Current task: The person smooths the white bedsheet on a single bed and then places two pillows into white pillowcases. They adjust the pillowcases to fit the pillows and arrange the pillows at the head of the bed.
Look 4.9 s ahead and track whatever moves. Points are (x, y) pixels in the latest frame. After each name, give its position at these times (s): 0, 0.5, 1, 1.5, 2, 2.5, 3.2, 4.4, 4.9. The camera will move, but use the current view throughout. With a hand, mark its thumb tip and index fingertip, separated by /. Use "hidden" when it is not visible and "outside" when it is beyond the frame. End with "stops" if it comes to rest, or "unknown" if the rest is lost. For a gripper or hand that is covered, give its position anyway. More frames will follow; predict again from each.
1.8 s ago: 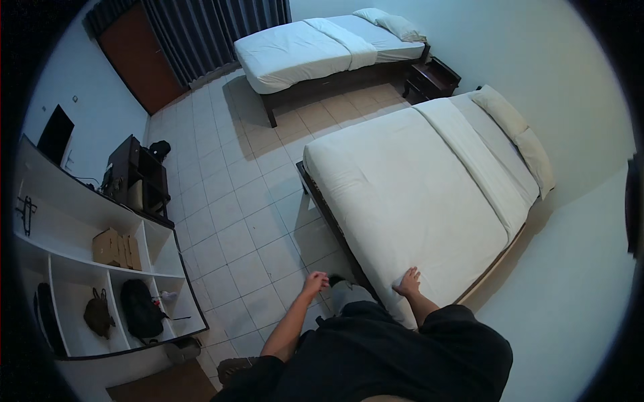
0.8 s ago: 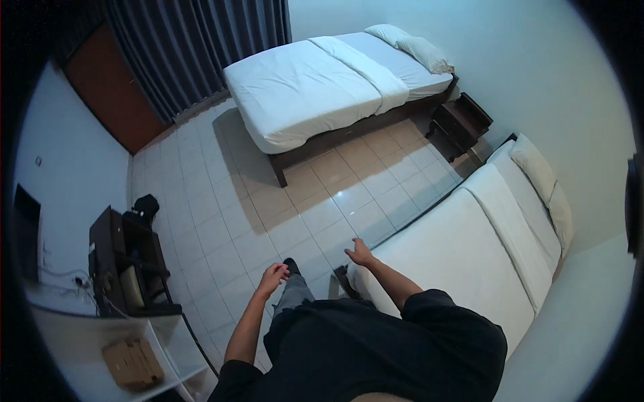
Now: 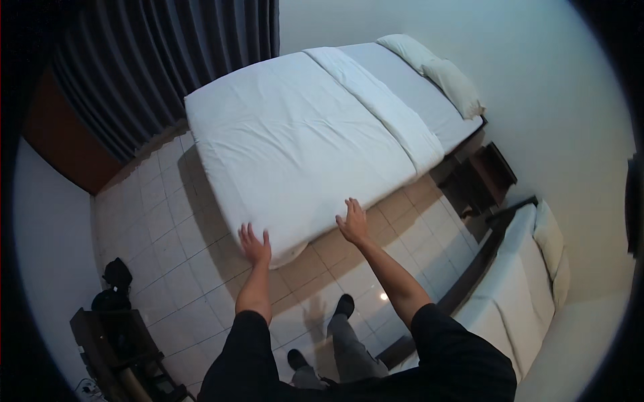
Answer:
white top bedsheet: (307, 139) (302, 148) (298, 155) (295, 158) (304, 168) (307, 158) (304, 154) (313, 134) (322, 144)
left hand: (264, 233)/(249, 223) (269, 246)/(255, 235) (269, 249)/(254, 237) (268, 250)/(257, 240) (276, 251)/(259, 247) (301, 253)/(300, 242) (312, 240)/(302, 229) (347, 223)/(342, 208) (365, 219)/(363, 210)
right hand: (338, 218)/(348, 200) (310, 187)/(310, 167) (313, 183)/(310, 166) (307, 185)/(306, 167) (326, 266)/(311, 258) (316, 251)/(308, 237) (331, 235)/(330, 214) (369, 200)/(376, 183) (383, 197)/(388, 188)

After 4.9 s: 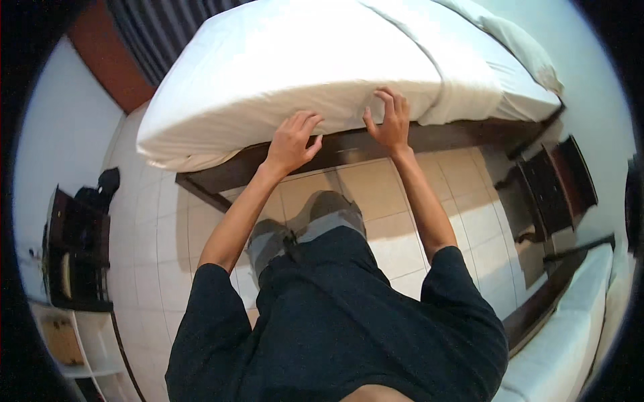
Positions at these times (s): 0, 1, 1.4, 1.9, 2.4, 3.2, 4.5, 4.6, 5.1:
white top bedsheet: (312, 55) (236, 70) (234, 69) (251, 74) (251, 75) (241, 79) (213, 65) (225, 64) (266, 49)
left hand: (320, 138)/(317, 118) (176, 169)/(166, 160) (173, 154)/(160, 153) (199, 159)/(192, 157) (222, 176)/(220, 155) (235, 179)/(227, 159) (168, 125)/(155, 109) (183, 106)/(178, 93) (178, 89)/(173, 86)
right hand: (366, 109)/(376, 91) (202, 166)/(205, 161) (209, 156)/(211, 150) (228, 175)/(224, 157) (237, 169)/(235, 150) (249, 176)/(252, 145) (212, 112)/(216, 97) (238, 82)/(251, 60) (235, 58)/(256, 43)

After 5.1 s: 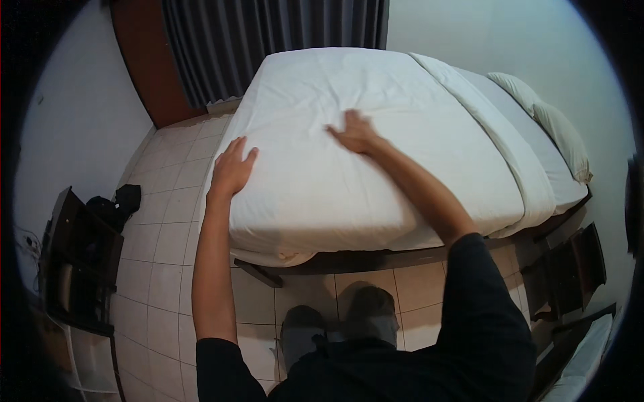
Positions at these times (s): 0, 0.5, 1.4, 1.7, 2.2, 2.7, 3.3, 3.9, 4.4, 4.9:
white top bedsheet: (367, 131) (370, 143) (324, 112) (332, 106) (366, 86) (410, 103) (412, 102) (417, 105) (430, 111) (442, 94)
left hand: (253, 151)/(242, 139) (214, 181)/(209, 175) (208, 209)/(208, 198) (209, 222)/(207, 215) (296, 290)/(289, 289) (451, 216)/(427, 198) (499, 194)/(490, 183) (504, 181)/(495, 178) (494, 180)/(481, 189) (500, 181)/(486, 177)
right hand: (327, 129)/(348, 114) (317, 196)/(311, 173) (244, 182)/(247, 157) (252, 142)/(257, 131) (330, 238)/(324, 205) (486, 211)/(485, 195) (512, 165)/(506, 152) (469, 131)/(467, 132) (516, 163)/(517, 168) (533, 187)/(530, 189)

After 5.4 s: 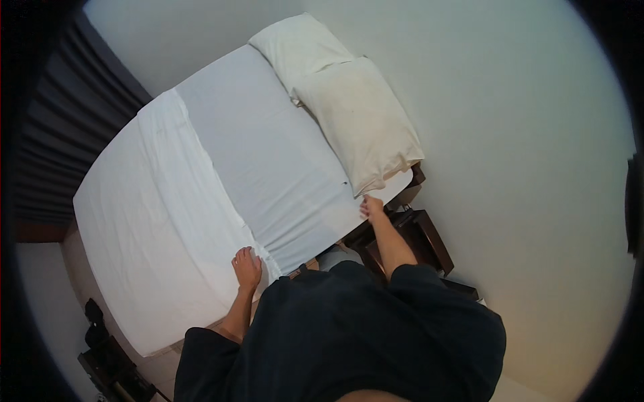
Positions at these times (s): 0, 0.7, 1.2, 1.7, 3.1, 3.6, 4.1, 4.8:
white top bedsheet: (156, 223) (145, 232) stops
pillow in white pillowcase: (360, 123) (355, 119) (349, 130) (321, 198) (251, 269) (221, 277) (189, 249) (196, 256)
left hand: (256, 258)/(248, 248) (349, 188)/(342, 195) (295, 186)/(297, 185) (198, 226)/(208, 252) (173, 307)/(169, 309) (100, 326)/(102, 323) (167, 166)/(169, 148) (226, 321)/(229, 320)
right hand: (357, 194)/(357, 198) (397, 151)/(399, 156) (387, 157)/(393, 163) (402, 101)/(405, 114) (317, 154)/(322, 147) (291, 124)/(297, 115) (235, 326)/(223, 312) (258, 247)/(262, 236)

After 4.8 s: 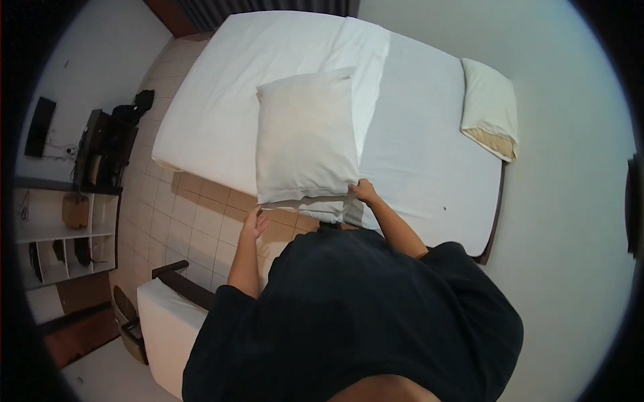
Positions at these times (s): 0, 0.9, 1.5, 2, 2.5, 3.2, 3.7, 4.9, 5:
pillow in white pillowcase: (307, 139) (384, 162) (449, 172) (468, 168) (464, 167) (468, 210) (447, 224) (419, 225) (418, 223)
left hand: (261, 204)/(262, 206) (292, 103)/(293, 119) (402, 139)/(384, 154) (409, 122)/(394, 125) (426, 179)/(412, 173) (397, 190)/(379, 178) (382, 180)/(369, 180) (331, 213)/(324, 218) (329, 210)/(323, 214)
right hand: (349, 185)/(358, 182) (476, 129)/(476, 136) (472, 181)/(482, 161) (476, 200)/(484, 201) (472, 204)/(485, 202) (517, 199)/(521, 190) (501, 225)/(511, 214) (467, 234)/(474, 224) (468, 234)/(475, 225)

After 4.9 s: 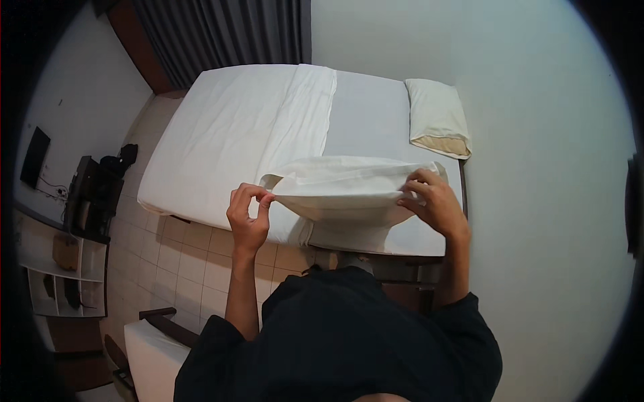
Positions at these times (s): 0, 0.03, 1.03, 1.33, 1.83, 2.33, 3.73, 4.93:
pillow in white pillowcase: (347, 199) (347, 198) (353, 170) (356, 181) (364, 179) (367, 181) (333, 232) (326, 241)
left hand: (269, 199)/(264, 203) (268, 196)/(263, 200) (274, 155)/(271, 159) (277, 178)/(272, 181) (308, 196)/(298, 162) (316, 179)/(304, 146) (275, 203)/(272, 198) (287, 273)/(281, 270)
right hand: (402, 203)/(406, 192) (404, 204)/(408, 194) (428, 161)/(430, 163) (424, 167)/(430, 171) (419, 170)/(423, 155) (425, 181)/(431, 183) (393, 203)/(400, 202) (334, 286)/(334, 280)

